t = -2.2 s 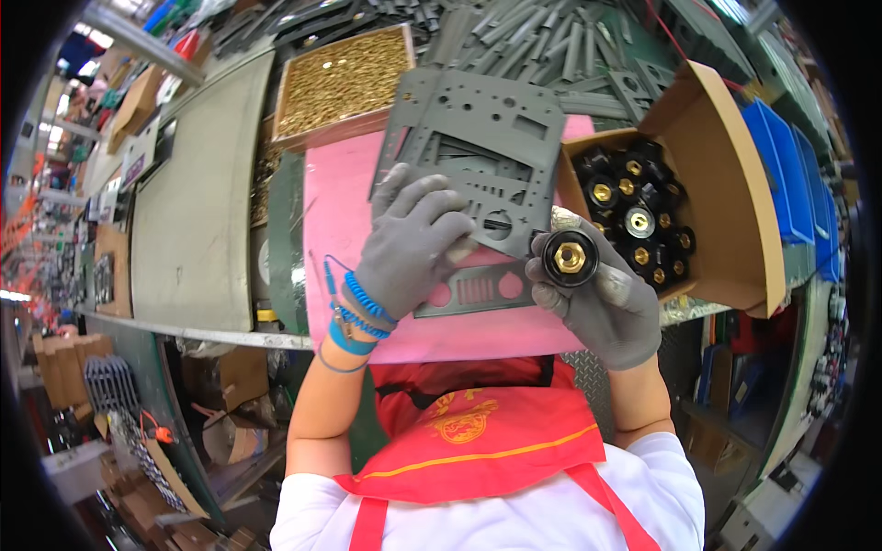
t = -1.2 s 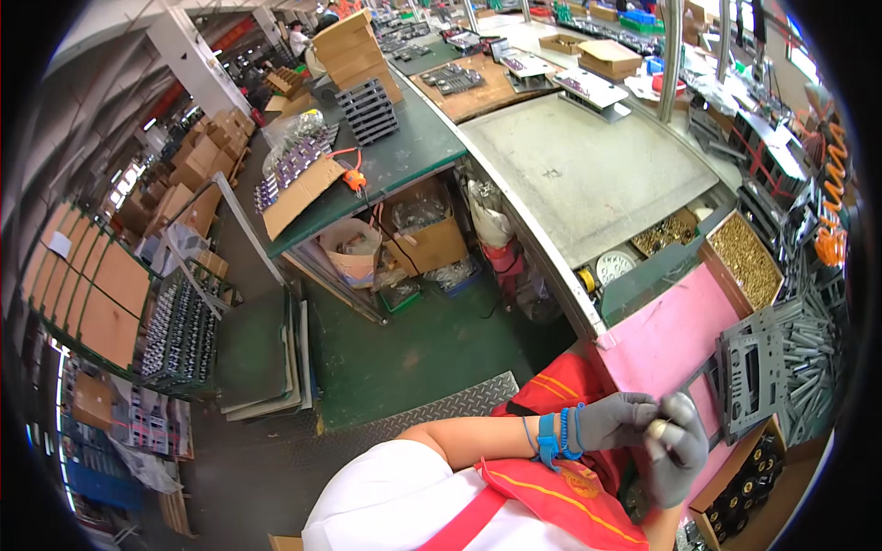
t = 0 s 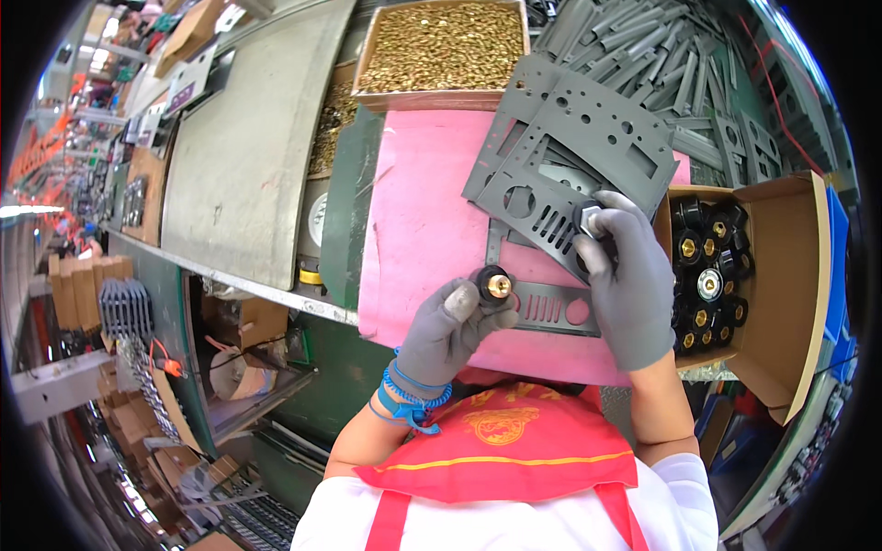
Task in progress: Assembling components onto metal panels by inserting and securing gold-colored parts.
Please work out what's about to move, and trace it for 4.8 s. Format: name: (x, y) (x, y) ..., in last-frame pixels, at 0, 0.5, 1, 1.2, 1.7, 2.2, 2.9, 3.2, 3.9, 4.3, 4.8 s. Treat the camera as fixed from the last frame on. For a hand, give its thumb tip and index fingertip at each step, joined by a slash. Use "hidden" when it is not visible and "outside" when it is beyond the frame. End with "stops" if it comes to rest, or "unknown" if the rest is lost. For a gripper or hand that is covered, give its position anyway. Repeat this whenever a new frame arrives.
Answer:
gray perforated metal panel: (576, 172) (569, 181) (566, 190) (566, 187) (565, 187) (562, 192) (570, 186) (570, 188) (565, 196) (565, 188) (566, 183)
black socket with brass core: (495, 285) (514, 257) (512, 266) (524, 268) (526, 260) (526, 261) (536, 261) (540, 261) (494, 234) (484, 220) (499, 214)
black cap with silver hex nut: (590, 220) (566, 221) (558, 232) (549, 241) (531, 257) (528, 259) (540, 260) (532, 259) (494, 234) (483, 220) (498, 216)
left hand: (461, 288)/(499, 282) (477, 250)/(525, 250) (469, 239)/(528, 255) (463, 244)/(526, 261) (482, 252)/(533, 255) (480, 257)/(532, 262) (495, 254)/(538, 268) (485, 250)/(537, 260) (448, 212)/(493, 214) (419, 219)/(449, 208) (570, 350)/(589, 313)
right hand: (581, 240)/(597, 222) (560, 241)/(570, 221) (554, 255)/(559, 232) (550, 264)/(553, 238) (547, 283)/(537, 253) (546, 290)/(537, 255) (542, 290)/(545, 259) (538, 270)/(535, 238) (715, 214)/(718, 188) (686, 268)/(694, 220) (592, 346)/(601, 263)

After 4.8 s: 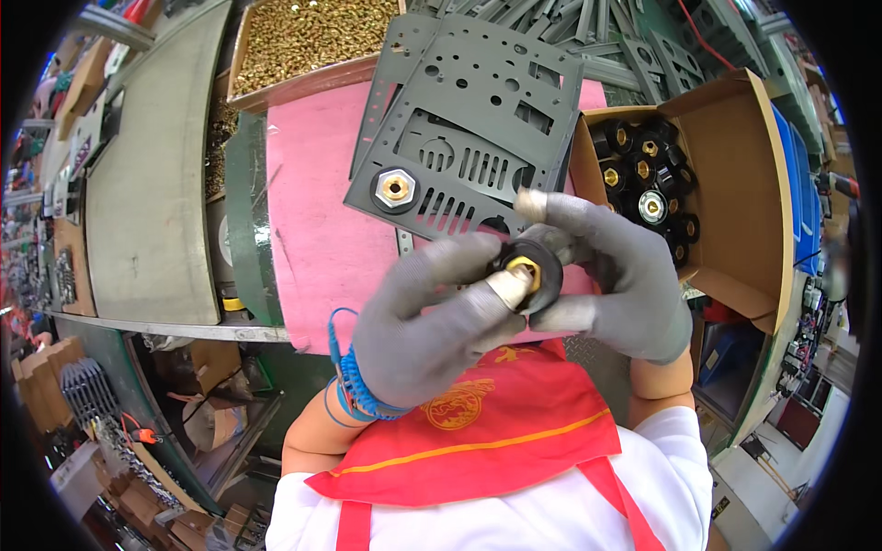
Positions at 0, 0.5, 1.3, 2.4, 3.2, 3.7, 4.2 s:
gray perforated metal panel: (469, 131) (469, 131) (469, 131) (469, 152) (463, 121) (467, 115) (476, 155)
black socket with brass core: (524, 275) (477, 281) (467, 292) (501, 251) (487, 244) (488, 243) (497, 242)
black cap with silver hex nut: (542, 264) (498, 287) (517, 285) (503, 248) (487, 239) (487, 240) (497, 242)
left hand: (513, 319)/(523, 273) (455, 296)/(481, 277) (436, 301)/(467, 282) (431, 246)/(492, 237) (461, 256)/(488, 235) (458, 255)/(487, 232) (464, 251)/(497, 233)
right hand: (535, 309)/(523, 214) (495, 398)/(465, 406) (509, 344)/(528, 290) (528, 282)/(519, 245) (506, 267)/(499, 245) (495, 265)/(482, 225) (561, 260)/(552, 232)

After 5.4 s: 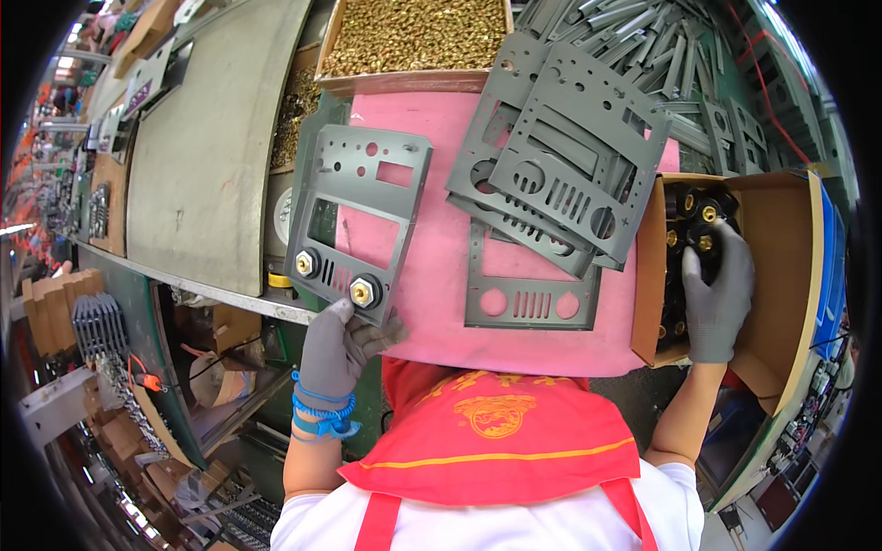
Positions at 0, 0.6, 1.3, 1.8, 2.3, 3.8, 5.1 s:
gray perforated metal panel: (579, 154) (579, 154) (579, 154) (579, 154) (579, 154) (565, 227) (573, 225)
black socket with brass core: (306, 263) (305, 289) stops
black cap with silver hex nut: (307, 263) (307, 289) stops
black socket with brass core: (704, 242) (568, 305) (536, 294) (516, 297) (510, 291) (515, 283) (496, 277)
black cap with silver hex nut: hidden (584, 304) (552, 300) (532, 306) (525, 297) (538, 232) (506, 277)
left hand: (341, 301)/(373, 296) (531, 351)/(542, 315) (509, 314)/(531, 291) (480, 307)/(507, 289) (479, 287)/(530, 278) (472, 289)/(527, 272) (452, 272)/(508, 259)
right hand: (697, 256)/(717, 222) (568, 324)/(577, 261) (552, 361)/(514, 394) (542, 341)/(549, 314) (521, 335)/(537, 305) (541, 259)/(557, 239) (513, 315)/(510, 283)

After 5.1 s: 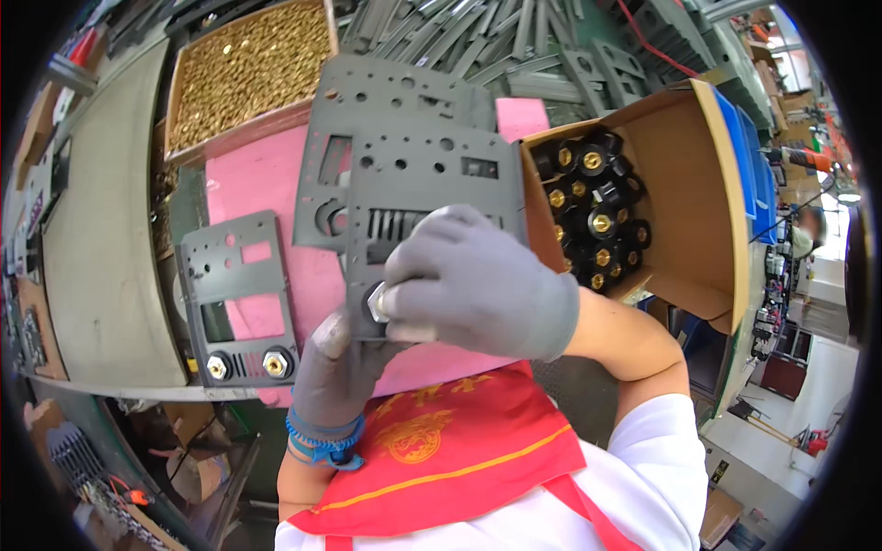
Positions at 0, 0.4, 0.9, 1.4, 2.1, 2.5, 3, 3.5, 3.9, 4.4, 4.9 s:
gray perforated metal panel: (434, 227) (432, 220) (427, 225) (417, 205) stops
black socket with brass core: (378, 303) (404, 296) (398, 295) (361, 276) stops
black cap with silver hex nut: (382, 302) (395, 300) (397, 297) (361, 277) stops
black socket with brass core: hidden hidden hidden hidden (441, 300) (386, 331) (377, 364) (400, 343) (405, 360) (390, 363) (396, 332)
black ring cap: hidden hidden hidden hidden (457, 293) (396, 329) (387, 370) (408, 344) (415, 363) (399, 364) (403, 328)
silver hex nut: hidden hidden hidden hidden hidden (408, 326) (395, 378) (332, 228) (332, 228) (416, 204) (394, 336)
left hand: (329, 315)/(390, 278) (343, 306)/(403, 288) (340, 299)/(397, 278) (296, 287)/(357, 275) (442, 350)/(425, 306) (386, 366)/(383, 327) (342, 389)/(387, 349) (363, 366)/(389, 335) (361, 376)/(407, 341) (351, 373)/(389, 356) (369, 331)/(416, 315)
right hand: (405, 335)/(388, 307) (405, 321)/(392, 290) (447, 311)/(450, 294) (564, 172)/(554, 138) (448, 320)/(425, 255) (425, 355)/(399, 310) (471, 243)/(456, 212) (437, 366)/(423, 333) (451, 255)/(439, 218) (436, 216)/(432, 206) (418, 346)/(406, 330)

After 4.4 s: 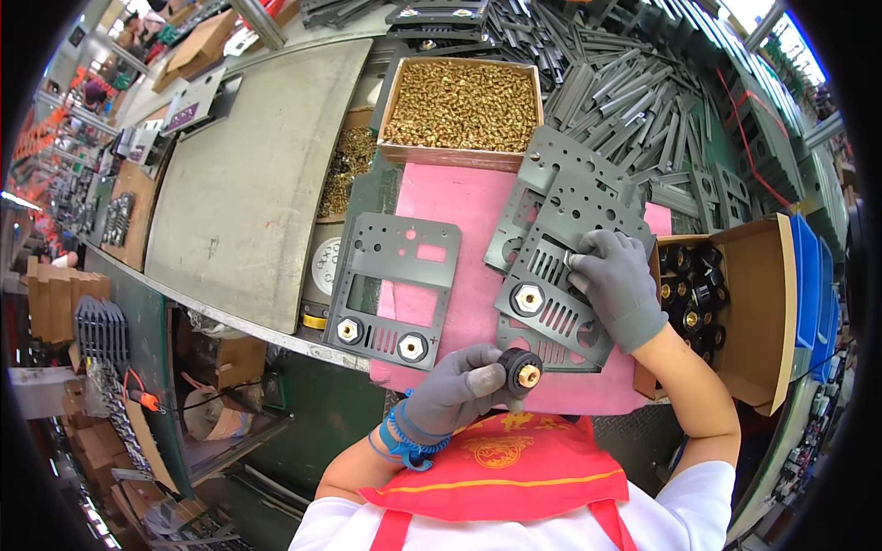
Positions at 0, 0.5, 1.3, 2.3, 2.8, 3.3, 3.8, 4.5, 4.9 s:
gray perforated metal panel: (576, 264) (576, 264) (577, 270) (565, 286) (570, 276) (564, 270) stops
black socket with brass core: (528, 298) (528, 298) (516, 302) (498, 287) (505, 273) (506, 262) stops
black cap with silver hex nut: (526, 299) (526, 299) (515, 303) (497, 289) (504, 275) (505, 265) stops
black socket with brass core: (518, 371) (540, 343) (540, 358) (556, 367) (560, 349) (558, 338) stops
black ring cap: (525, 373) (546, 342) (570, 330) (571, 306) (562, 346) (559, 333) stops
silver hex nut: (571, 259) (551, 339) (578, 332) (578, 308) (566, 344) (566, 332) stops
left hand: (488, 367)/(515, 367) (519, 337)/(550, 340) (534, 355)/(540, 356) (530, 354)/(550, 337) (538, 364)/(559, 344) (543, 348)/(558, 335) stops
right hand: (579, 274)/(578, 265) (553, 359)/(558, 339) (565, 356)/(576, 337) (573, 333)/(584, 311) (574, 367)/(570, 344) (571, 363)/(575, 331) (567, 354)/(568, 318) (575, 365)/(577, 337) (574, 368)/(577, 334)

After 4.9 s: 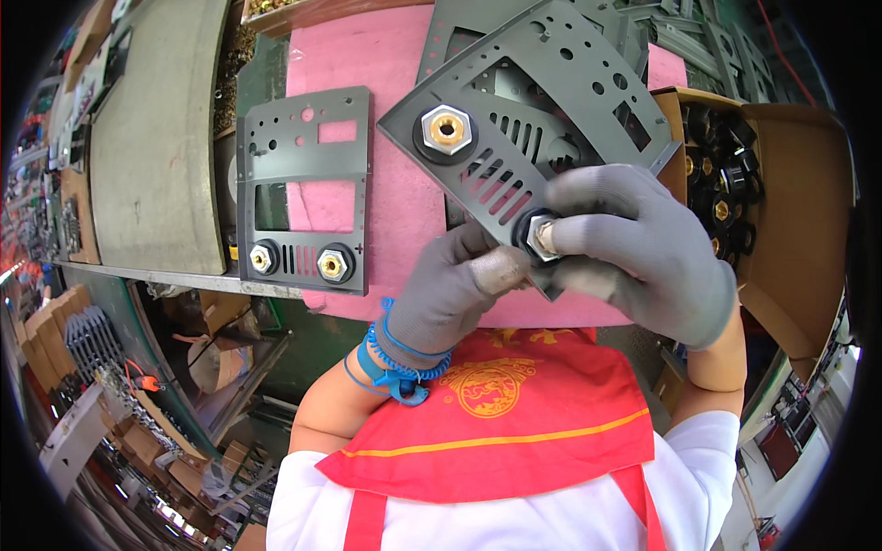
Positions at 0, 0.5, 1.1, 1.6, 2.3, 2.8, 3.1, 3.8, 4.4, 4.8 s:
gray perforated metal panel: (529, 135) (530, 131) (524, 131) (530, 134) (511, 137) (276, 181) (273, 172) (306, 142) (303, 135) (303, 135)
gray perforated metal panel: (506, 58) (506, 58) (506, 58) (506, 58) (506, 58) (506, 58) (445, 137) (537, 122) (515, 134) (517, 117)
black socket with brass core: (446, 131) (448, 124) (443, 123) (445, 124) (410, 151) (238, 254) (241, 249) (256, 214) stops
black cap with silver hex nut: (445, 134) (446, 128) (442, 126) (444, 127) (410, 154) (240, 254) (243, 249) (257, 214) stops
black socket with brass core: (542, 236) (542, 232) (540, 232) (543, 235) (517, 249) (304, 250) (309, 234) (337, 209) (329, 211) (329, 211)
black ring cap: (535, 234) (535, 231) (533, 230) (537, 231) (515, 248) (308, 249) (313, 233) (339, 208) stops
silver hex nut: (544, 237) (545, 232) (542, 233) (543, 235) (517, 249) (304, 250) (309, 234) (337, 209) (329, 211) (329, 211)
black socket with brass core: hidden hidden hidden hidden hidden hidden hidden hidden (695, 127) (641, 235)
left hand: (515, 254)/(538, 225) (514, 250)/(540, 223) (513, 247)/(537, 223) (514, 246)/(539, 219) (456, 209)/(477, 208) (260, 264)/(303, 240) (275, 260)/(314, 272) (304, 232)/(334, 289) (491, 247)/(523, 209) (580, 331)/(589, 262)
right hand: (561, 285)/(564, 237) (554, 287)/(555, 242) (552, 279)/(556, 227) (578, 311)/(614, 273) (593, 251)/(570, 204) (695, 140)/(714, 103) (496, 263)/(461, 208) (528, 237)/(510, 158) (688, 140)/(709, 108) (633, 251)/(677, 184)

